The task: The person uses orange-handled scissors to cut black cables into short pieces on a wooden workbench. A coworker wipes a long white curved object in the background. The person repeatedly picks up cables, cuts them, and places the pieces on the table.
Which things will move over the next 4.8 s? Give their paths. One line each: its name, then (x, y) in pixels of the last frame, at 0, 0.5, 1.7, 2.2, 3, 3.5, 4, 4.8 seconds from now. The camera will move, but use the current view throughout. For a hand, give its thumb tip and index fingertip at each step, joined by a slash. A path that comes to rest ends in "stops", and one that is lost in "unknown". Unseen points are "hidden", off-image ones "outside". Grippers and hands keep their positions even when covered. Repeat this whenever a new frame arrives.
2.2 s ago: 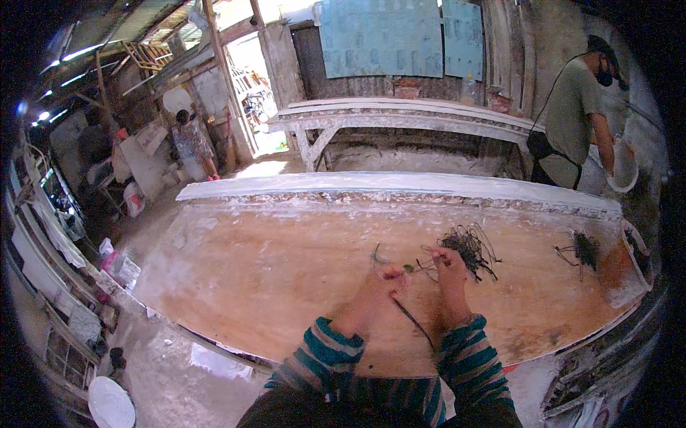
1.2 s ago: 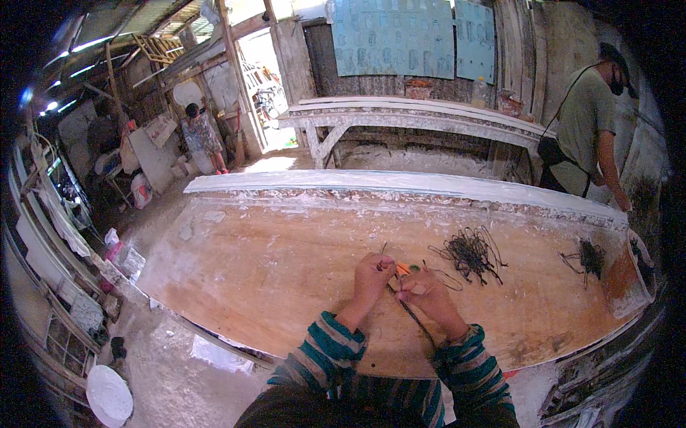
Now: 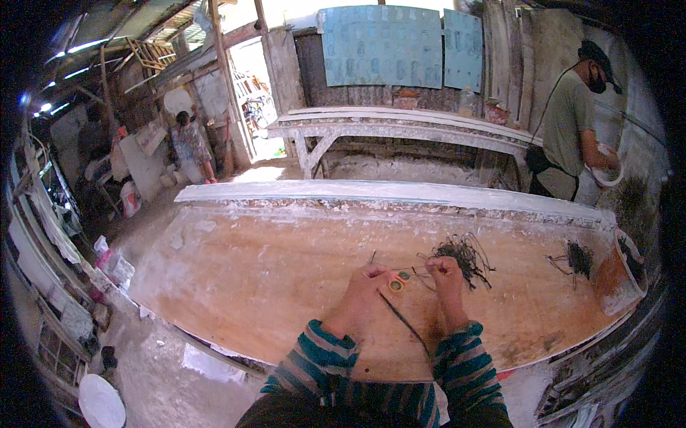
thin black cord loop: (405, 269) (393, 275) (400, 267) (412, 274) (455, 251) hidden hidden hidden
flat black cable strip: (392, 308) (392, 308) (392, 308) (392, 308) (397, 303) (390, 260) (408, 266) (394, 258)
left hand: (392, 274)/(394, 276) (378, 268)/(376, 265) (387, 271)/(389, 272) (366, 260)/(368, 262) (366, 280)/(372, 274) (368, 264)/(371, 262) (355, 254)/(355, 250) (343, 250)/(344, 246)
right hand: (429, 266)/(430, 267) (412, 287)/(408, 286) (422, 270)/(423, 269) (407, 283)/(409, 286) (462, 260)/(467, 259) (415, 276)/(411, 277) (419, 271)/(412, 275) (429, 269)/(426, 282)

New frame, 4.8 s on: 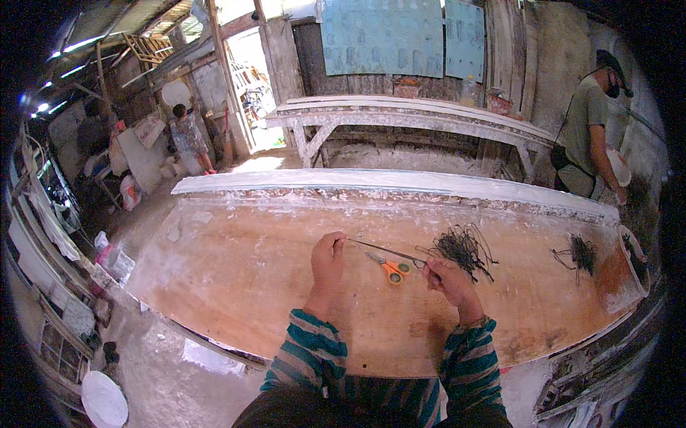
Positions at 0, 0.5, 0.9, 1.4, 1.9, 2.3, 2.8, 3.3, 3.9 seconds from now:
flat black cable strip: (392, 253) (398, 244) (403, 242) (394, 229) (394, 226) (395, 238) stops
left hand: (342, 240)/(343, 236) (354, 252)/(356, 246) (357, 254)/(358, 249) (396, 271)/(399, 265) (398, 276)/(402, 269) (400, 278)/(403, 275) (395, 278)/(398, 274) (394, 276)/(398, 272) (397, 281)/(404, 275)
right hand: (430, 261)/(427, 275) (456, 247)/(444, 242) (458, 250)/(449, 234) (413, 271)/(412, 272) (404, 276)/(402, 276) stops

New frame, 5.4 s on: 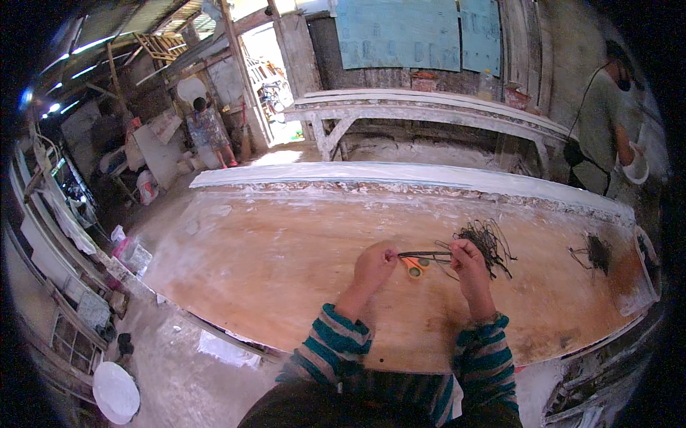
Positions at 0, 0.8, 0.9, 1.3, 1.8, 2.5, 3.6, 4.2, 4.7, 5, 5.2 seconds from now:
flat black cable strip: (427, 255) (395, 213) (393, 215) (400, 220) (395, 221) (392, 229) (416, 221) (421, 219) (429, 220) (433, 232) (435, 237)
left hand: (394, 258)/(394, 251) (403, 259)/(405, 250) (406, 261)/(407, 251) (410, 264)/(412, 255) (414, 263)/(417, 259) (419, 268)/(421, 265) (417, 263)/(422, 262) (414, 259)/(420, 260) (414, 260)/(418, 259) (413, 260)/(413, 251) (413, 262)/(414, 250)
right hand: (454, 247)/(453, 247) (421, 272)/(420, 262) (419, 273)/(417, 262) (418, 274)/(416, 263) (420, 272)/(423, 267) (422, 275)/(423, 273) (422, 270)/(419, 267) (423, 266)/(422, 270) (428, 263)/(424, 263) (424, 268)/(425, 264) (425, 269)/(426, 264)

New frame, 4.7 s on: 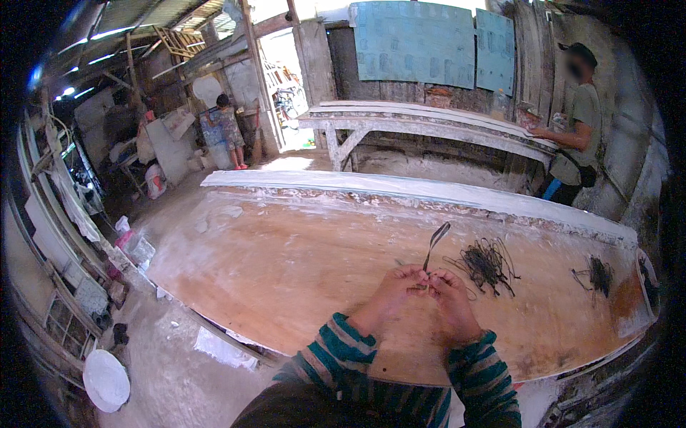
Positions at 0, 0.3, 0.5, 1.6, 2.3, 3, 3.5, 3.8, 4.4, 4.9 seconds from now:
flat black cable strip: (438, 235) (441, 248) (443, 252) (432, 273) stops

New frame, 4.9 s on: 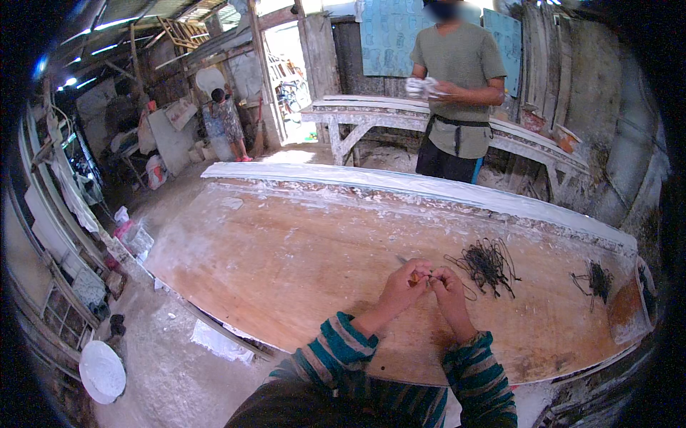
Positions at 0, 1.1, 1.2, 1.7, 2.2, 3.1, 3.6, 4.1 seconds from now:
left hand: (424, 278)/(427, 264) (423, 274)/(423, 270) (422, 273)/(423, 269) (419, 274)/(419, 269) (422, 277)/(424, 271) (425, 275)/(427, 275) stops

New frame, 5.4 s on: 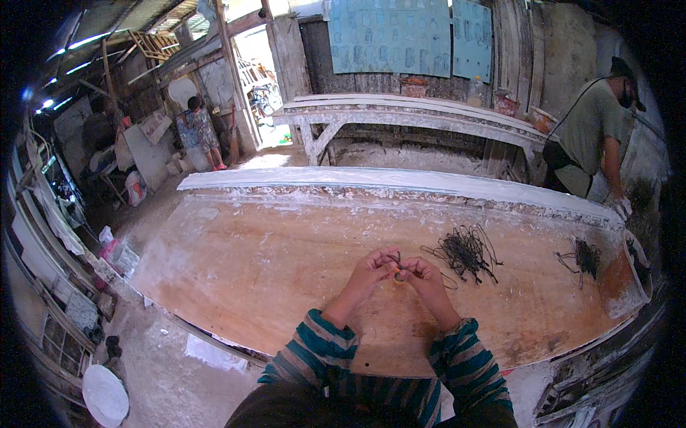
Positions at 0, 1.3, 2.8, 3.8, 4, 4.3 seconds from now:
flat black cable strip: (397, 261) (394, 260) (397, 257) (380, 270) (377, 260) (367, 260)
left hand: (394, 263)/(397, 251) (394, 264)/(397, 262) (380, 259)/(380, 263) (368, 248)/(370, 247) (358, 246)/(360, 245) (349, 241)/(350, 245)
right hand: (402, 272)/(401, 267) (402, 278)/(402, 280) (422, 268)/(420, 254) (396, 295)/(396, 284) (397, 296)/(398, 286) (408, 277)/(407, 269)

